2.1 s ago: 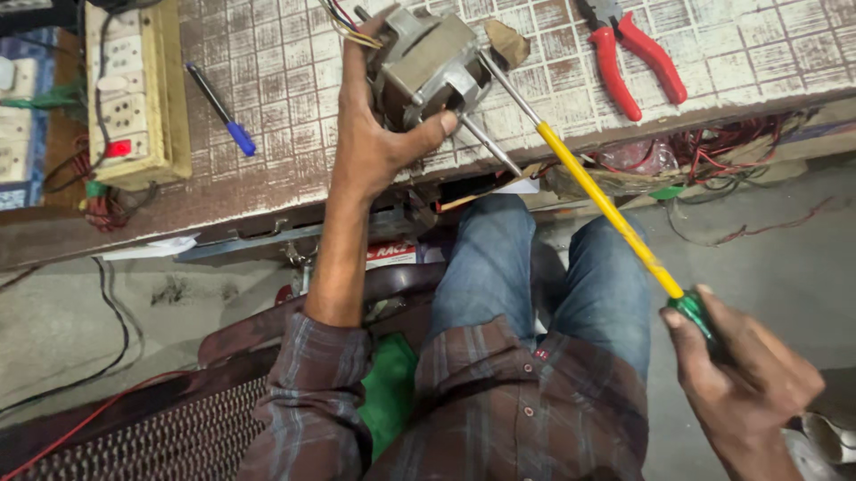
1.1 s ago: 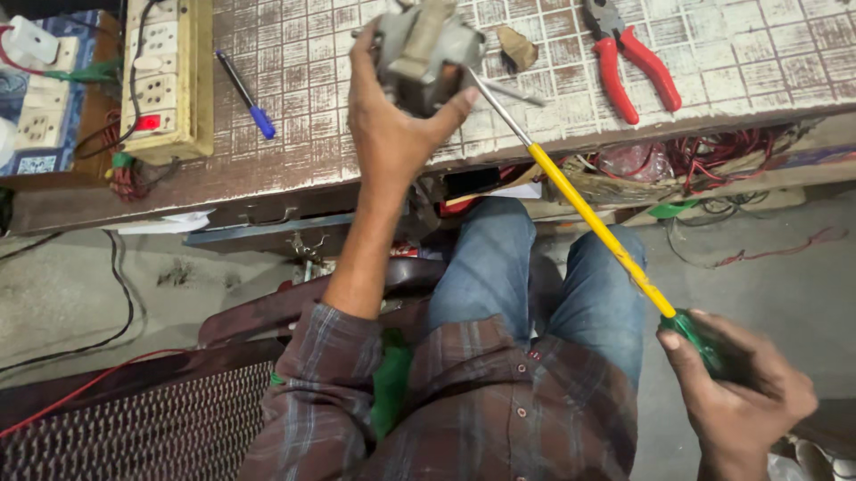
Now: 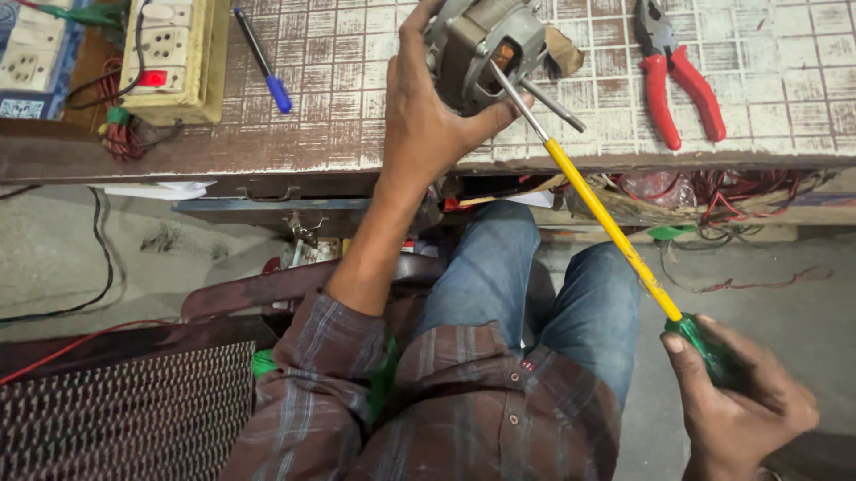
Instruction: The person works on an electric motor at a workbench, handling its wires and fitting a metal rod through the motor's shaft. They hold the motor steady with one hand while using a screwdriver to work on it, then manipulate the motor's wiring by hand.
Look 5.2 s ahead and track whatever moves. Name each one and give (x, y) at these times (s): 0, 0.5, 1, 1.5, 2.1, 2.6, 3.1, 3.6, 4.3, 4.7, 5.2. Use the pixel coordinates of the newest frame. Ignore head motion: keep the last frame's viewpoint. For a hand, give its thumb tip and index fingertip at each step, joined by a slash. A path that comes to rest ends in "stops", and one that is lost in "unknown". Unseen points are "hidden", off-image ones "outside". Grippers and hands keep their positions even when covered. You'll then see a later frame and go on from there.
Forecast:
gray electric motor with wires: (484, 51) (486, 47) (489, 49) (490, 50) (489, 51) (488, 54) (491, 49) (495, 48) (493, 45) (451, 45) (493, 37)
long yellow screwdriver with green handle: (614, 231) (619, 222) (628, 219) (626, 220) (626, 220) (622, 225) (630, 214) (653, 201) (629, 207) (655, 219) (643, 249)
left hand: (515, 105)/outside (519, 102)/outside (519, 103)/(444, 5) (521, 101)/(445, 6) (520, 103)/(443, 9) (516, 103)/(441, 8) (512, 100)/(443, 6) (515, 100)/outside (512, 95)/outside (494, 75)/(393, 1) (548, 72)/outside
right hand: (678, 336)/(705, 326) (685, 328)/(714, 318) (697, 336)/(728, 324) (696, 338)/(727, 325) (693, 337)/(727, 327) (697, 357)/(732, 349) (708, 342)/(724, 317) (736, 329)/(769, 309) (693, 320)/(714, 295) (708, 346)/(741, 337) (712, 341)/(747, 328)

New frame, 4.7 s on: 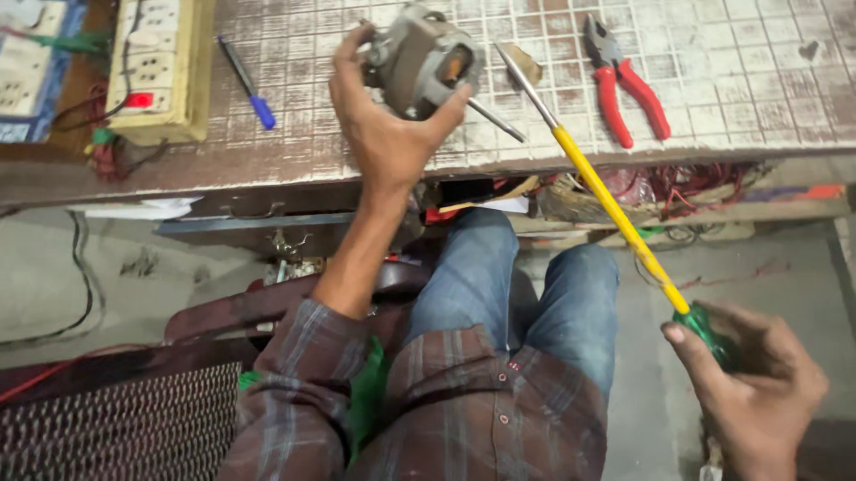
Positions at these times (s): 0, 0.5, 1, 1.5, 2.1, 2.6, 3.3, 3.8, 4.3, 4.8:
gray electric motor with wires: (423, 63) (460, 55) (462, 56) (463, 57) (465, 59) (468, 63) (462, 64) (469, 76) (469, 73) (445, 54)
long yellow screwdriver with green handle: (618, 214) (611, 242) (602, 234) (607, 231) (614, 229) (603, 210) (697, 183) (697, 35) (672, 40) (672, 40)
left hand: (463, 88)/(368, 25) (511, 84)/outside (510, 85)/(417, 17) (508, 90)/(411, 17) (505, 92)/(421, 20) (506, 93)/(420, 28) (503, 101)/(418, 33) (402, 75)/(402, 67) (401, 73)/(403, 97) (435, 122)/(424, 109)
right hand: (677, 329)/(706, 318) (680, 324)/(709, 309) (677, 335)/(706, 313) (687, 339)/(715, 322) (697, 343)/(724, 326) (711, 345)/(738, 317) (725, 320)/(762, 309) (754, 120)/(753, 129) (495, 103)/(532, 6) (472, 107)/(488, 13)

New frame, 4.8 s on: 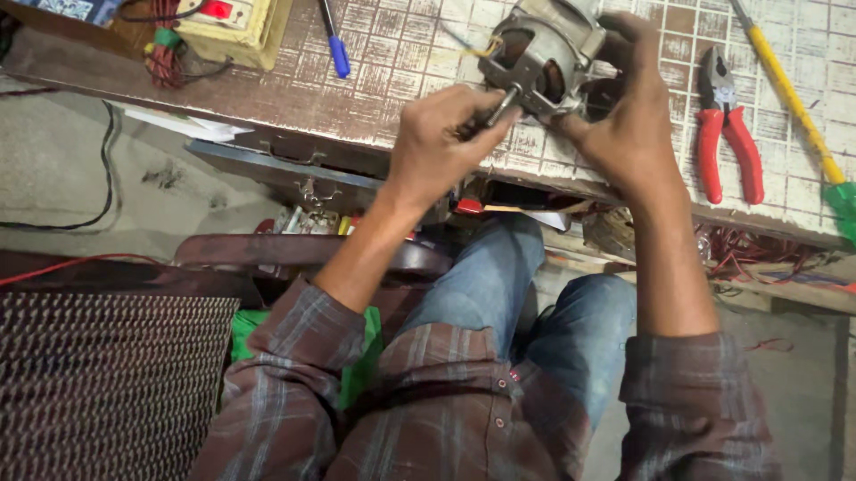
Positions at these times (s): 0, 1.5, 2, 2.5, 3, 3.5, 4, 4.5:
gray electric motor with wires: (546, 51) (567, 49) (560, 54) (566, 64) (571, 59) (570, 62) (573, 51) (530, 99)
left hand: (512, 119)/(504, 103) (599, 89)/(603, 54) (570, 56)/(593, 27) (598, 81)/(586, 60) (586, 44)/(565, 52) (607, 58)/(633, 19) (619, 85)/(590, 62) (410, 150)/(366, 53)
right hand: (554, 114)/(608, 20) (612, 83)/(617, 71) (617, 76)/(611, 69) (619, 71)/(606, 72) (622, 67)/(610, 80) (614, 81)/(614, 80) (671, 82)/(667, 77) unknown

